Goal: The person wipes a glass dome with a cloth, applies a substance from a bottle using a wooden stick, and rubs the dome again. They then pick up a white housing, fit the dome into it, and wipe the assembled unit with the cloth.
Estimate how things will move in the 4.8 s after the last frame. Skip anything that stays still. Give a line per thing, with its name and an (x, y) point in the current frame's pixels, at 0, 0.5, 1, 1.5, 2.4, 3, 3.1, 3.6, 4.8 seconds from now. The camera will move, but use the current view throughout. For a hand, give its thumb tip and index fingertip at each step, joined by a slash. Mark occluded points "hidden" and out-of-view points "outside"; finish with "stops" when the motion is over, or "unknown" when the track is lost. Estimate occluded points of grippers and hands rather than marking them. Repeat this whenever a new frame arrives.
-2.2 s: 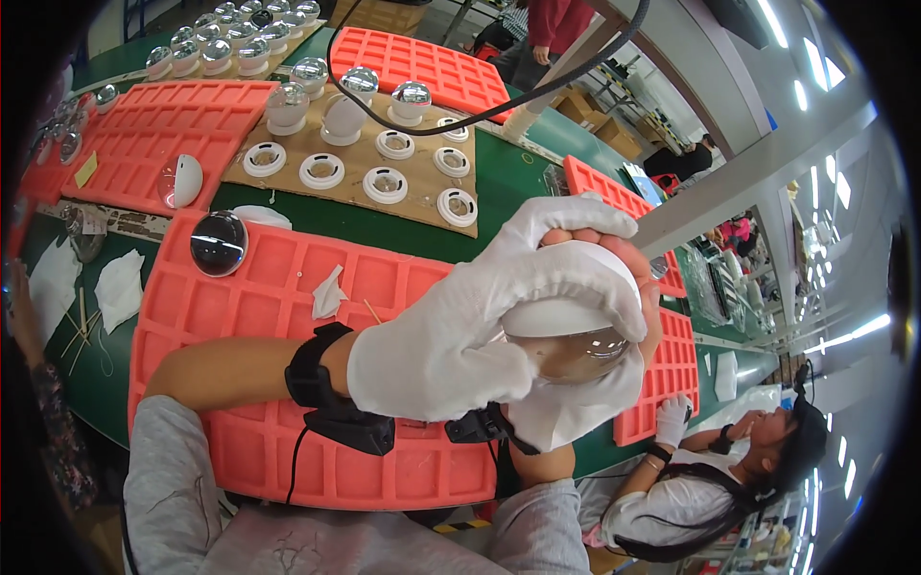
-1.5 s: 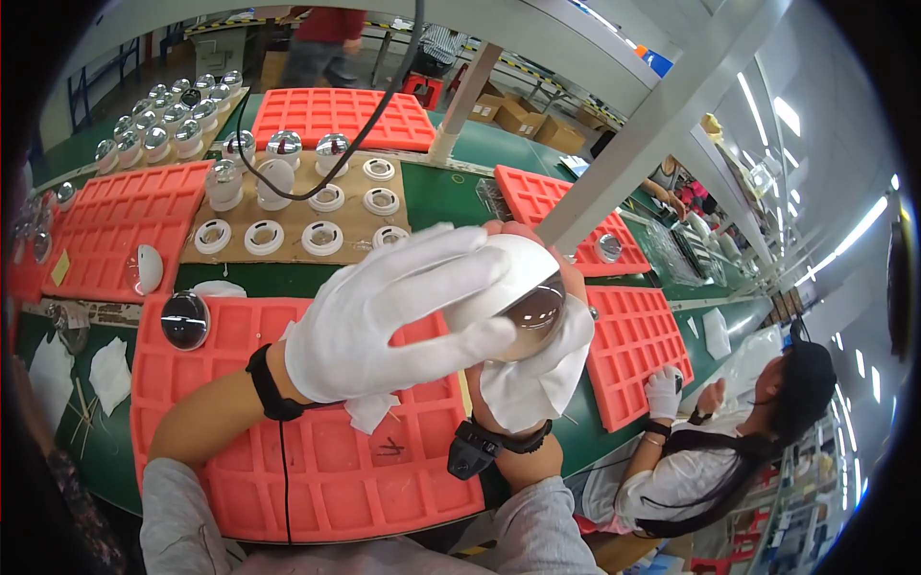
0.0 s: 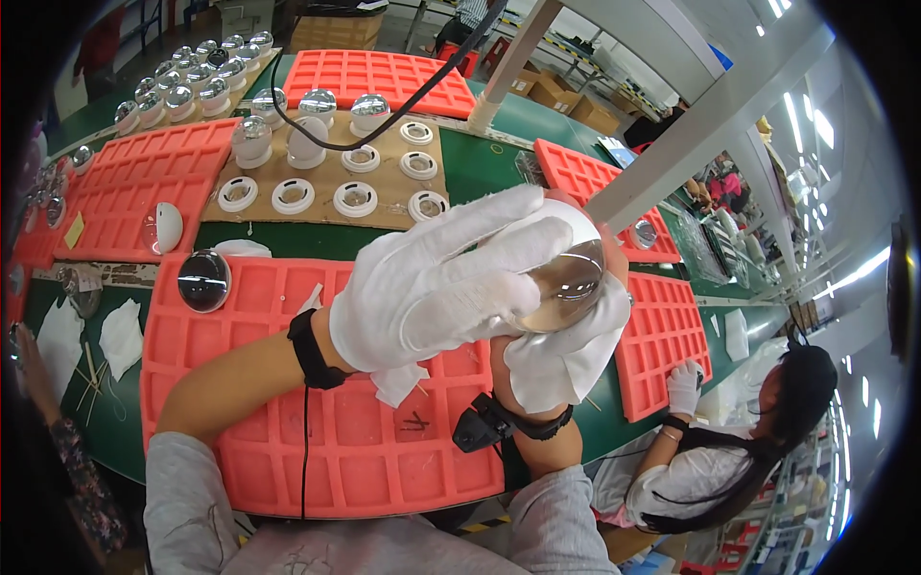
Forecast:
clear dome with white housing: (554, 270) (560, 275) (565, 285) (542, 277) (519, 281) (499, 274) (482, 266) (425, 338) (351, 440)
large white wiping cloth: (568, 359) (573, 358) (572, 371) (578, 354) (580, 331) (531, 333) (501, 319) (449, 367) (364, 437)
left hand: (498, 315)/(493, 304) (523, 337)/(532, 315) (527, 349)/(535, 325) (511, 333)/(539, 273) (493, 326)/(528, 194) (461, 322)/(539, 219) (479, 324)/(526, 194) (420, 366)/(448, 280) (349, 491)/(379, 399)
right hand: (569, 266)/(562, 209) (631, 275)/(578, 218) (635, 277)/(587, 215) (537, 272)/(572, 211) (538, 258)/(531, 226) (516, 230)/(505, 216) (499, 224)/(487, 203) (466, 241)/(460, 230) (520, 375)/(528, 378)

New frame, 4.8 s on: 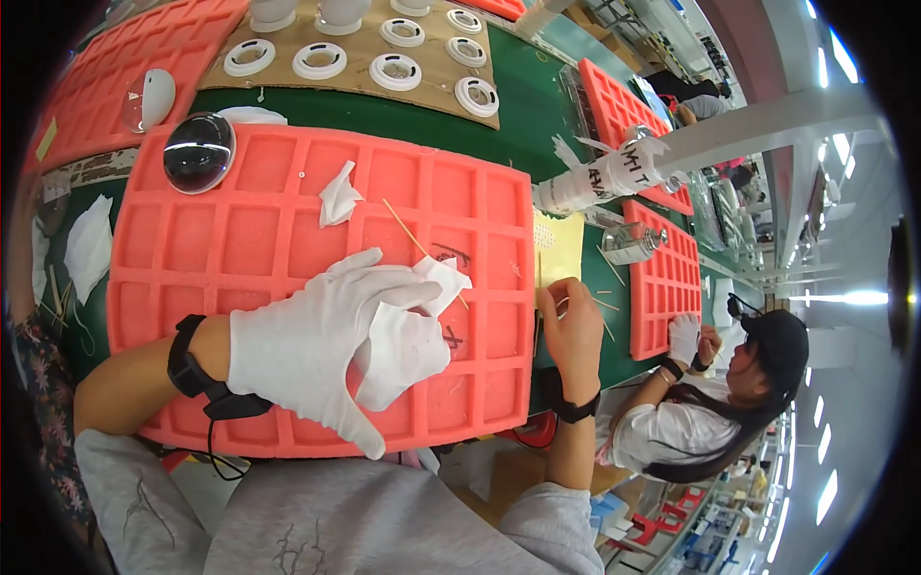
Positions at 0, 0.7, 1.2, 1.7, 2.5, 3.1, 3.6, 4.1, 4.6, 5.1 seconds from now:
large white wiping cloth: (400, 354) (394, 337) (390, 327) (390, 332) (387, 333) (387, 334) (393, 332) (392, 338) (411, 314) (407, 337)
small crumpled white cloth: (443, 280) (443, 280) (443, 280) (443, 280) hidden hidden (514, 332) hidden hidden hidden
thin wooden stick: (540, 276) (522, 348) (427, 306) (438, 318) (416, 297) (407, 299) (447, 310) (419, 315) hidden hidden
thin wooden stick: (417, 244) (417, 244) (417, 244) (407, 211) (416, 294) (408, 296) (448, 307) (419, 311) hidden hidden
left hand: (376, 422)/(424, 305) (379, 307)/(390, 298) (387, 299)/(397, 287) (383, 302)/(388, 290) (387, 304)/(395, 290) (384, 306)/(391, 296) (372, 295)/(377, 289) (376, 309)/(398, 297) (337, 292)/(370, 284) (383, 336)/(417, 323)
right hand: (550, 291)/(557, 296) (527, 311)/(529, 303) (476, 320)/(481, 313) (427, 223)/(428, 208) (442, 309)/(441, 303) (440, 308)/(434, 296) (525, 299)/(521, 276) (457, 321)/(440, 271) (475, 315)/(449, 289) (453, 336)/(438, 313)

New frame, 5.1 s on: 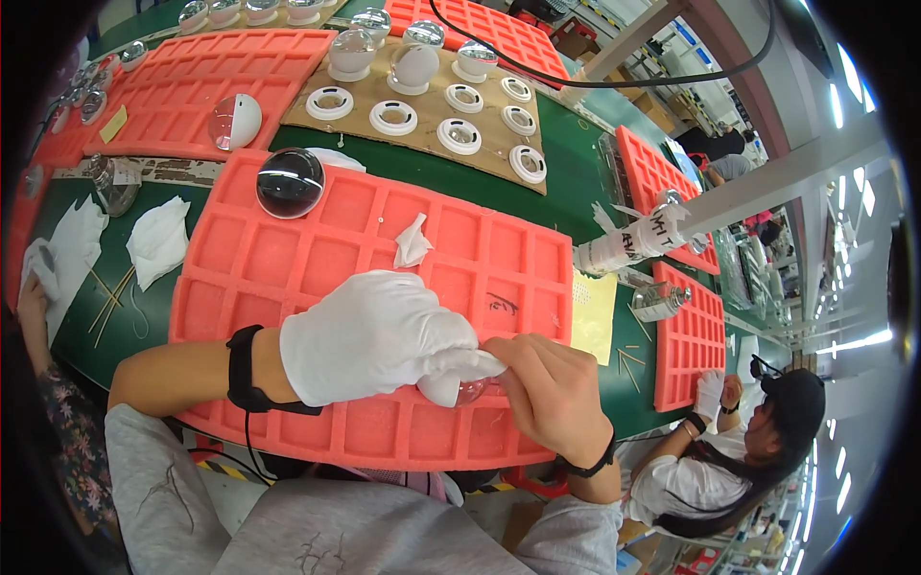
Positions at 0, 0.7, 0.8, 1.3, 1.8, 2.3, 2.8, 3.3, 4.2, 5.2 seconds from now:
large white wiping cloth: (468, 364) (480, 389) (473, 396) (456, 393) (515, 366) (491, 347) (495, 374) (459, 385) (521, 355) (468, 374)
left hand: (448, 361)/(479, 351) (447, 402)/(484, 374) (444, 399)/(481, 373) (444, 384)/(480, 378) (437, 450)/(451, 428) (482, 405)/(439, 390) (449, 422)/(424, 410) (433, 321)/(415, 318) (429, 368)/(408, 359) (449, 386)/(420, 392)
right hand: (503, 369)/(495, 347) (506, 387)/(504, 383) (506, 395)/(503, 393) (486, 404)/(485, 400) (544, 363)/(540, 349) (545, 348)/(537, 323) (535, 360)/(520, 317) (488, 423)/(475, 413) (557, 363)/(540, 395) (479, 386)/(448, 375)

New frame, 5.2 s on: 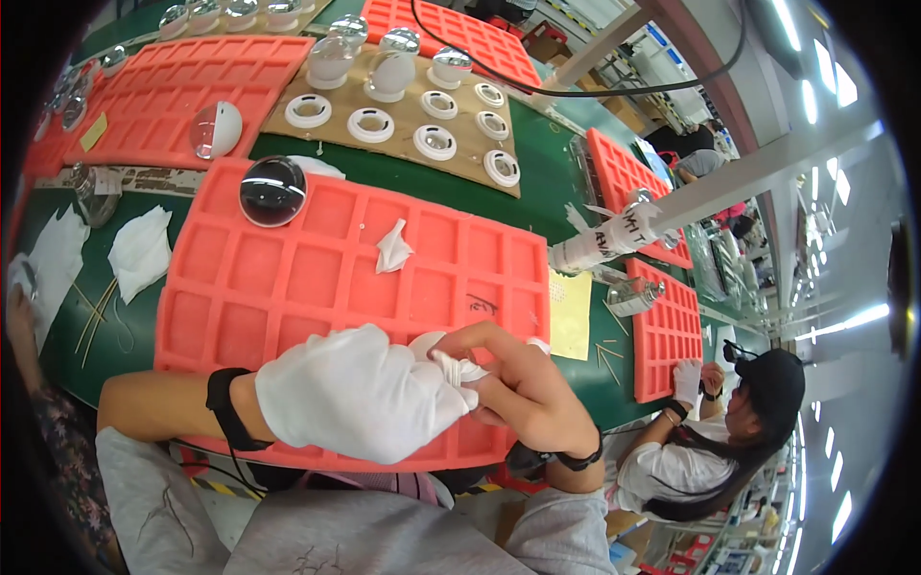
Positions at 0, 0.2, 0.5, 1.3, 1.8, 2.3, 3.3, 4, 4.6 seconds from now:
clear dome with white housing: (432, 348) (432, 348) (432, 348) (432, 348) (432, 348) (432, 348) (451, 381) (449, 388) (451, 389)
large white wiping cloth: (459, 371) (472, 379) (473, 370) (664, 300) hidden hidden (479, 392) (466, 391) hidden
left hand: (441, 384)/(414, 390) (432, 377)/(417, 380) (431, 385)/(421, 381) (451, 386)/(436, 346) (433, 305)/(395, 357) (441, 322)/(393, 366) (451, 408)/(471, 359) (446, 405)/(472, 376) (448, 409)/(471, 379)
right hand: (470, 383)/(439, 373) (489, 378)/(453, 366) (478, 378)/(440, 371) (664, 303)/(665, 310) (661, 304)/(664, 311) (664, 303)/(670, 310) (487, 397)/(498, 395) (475, 397)/(504, 411) (477, 399)/(506, 412)

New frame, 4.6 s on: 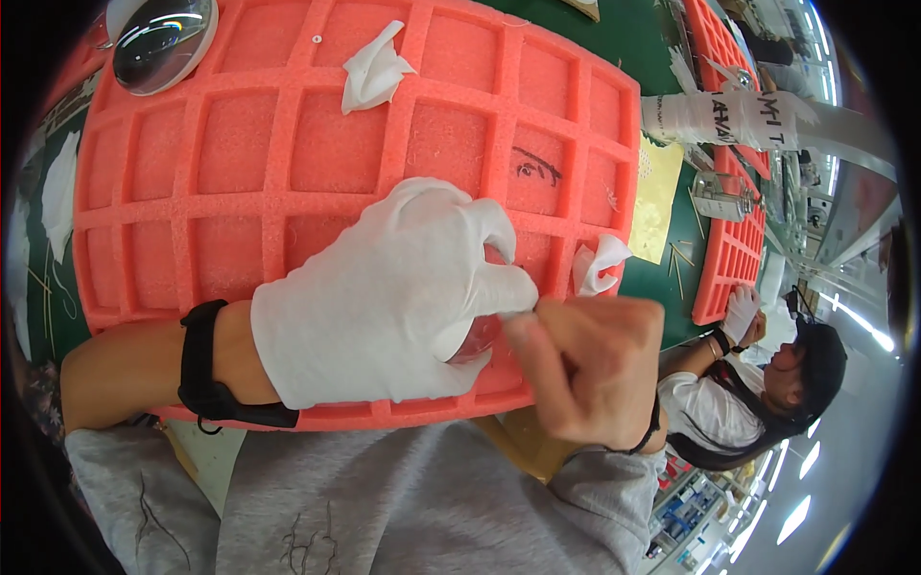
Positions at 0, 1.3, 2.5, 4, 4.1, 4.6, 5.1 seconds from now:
clear dome with white housing: (469, 319) (478, 322) (463, 307) (464, 325) (466, 326) (466, 316) (491, 316)
large white wiping cloth: hidden (512, 342) (480, 360) (475, 356) (475, 353) (528, 363) (523, 392)
left hand: (463, 345)/(504, 309) (456, 350)/(498, 300) (444, 352)/(499, 311) (442, 360)/(491, 303) (442, 355)/(491, 303) (454, 348)/(506, 296) (447, 384)/(476, 373)
right hand: (510, 338)/(553, 365) (498, 358)/(513, 372) (493, 355)/(475, 390) (484, 357)/(455, 391) (487, 354)/(457, 391) (530, 365)/(518, 338) (513, 384)/(552, 335)

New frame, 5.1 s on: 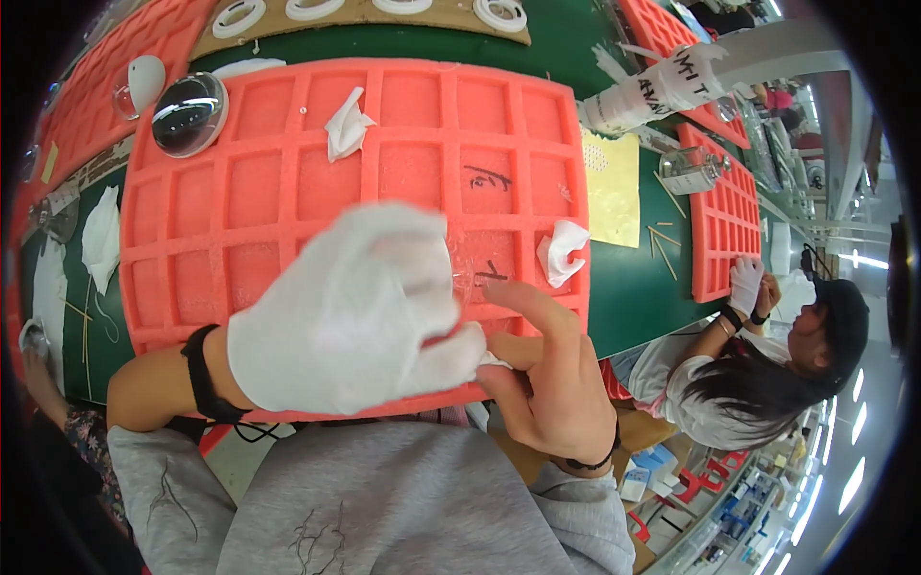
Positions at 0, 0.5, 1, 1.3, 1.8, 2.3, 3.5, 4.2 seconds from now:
clear dome with white housing: (439, 285) (430, 287) (432, 292) (433, 281) (431, 263) stops
large white wiping cloth: (492, 359) (492, 388) (533, 284) (472, 286) (460, 287) (458, 292) (452, 281) (455, 289)
thin wooden stick: hidden (654, 378) (676, 217) (631, 201) (657, 206) (631, 175) (629, 185) (677, 197)
thin wooden stick: hidden (656, 371) (676, 214) (631, 199) (657, 204) (630, 173) (629, 182) (676, 192)
left hand: (428, 361)/(447, 344) (429, 364)/(438, 350) (466, 326)/(479, 235) (454, 318)/(471, 242) (444, 317)/(462, 246) (450, 312)/(462, 241) (448, 307)/(459, 241) (443, 313)/(461, 235)
right hand: (488, 359)/(502, 302) (586, 405)/(529, 301) (681, 217)/(610, 267) (637, 209)/(571, 265) (652, 230)/(563, 289) (635, 211)/(554, 277) (627, 211)/(547, 267) (634, 216)/(550, 274)

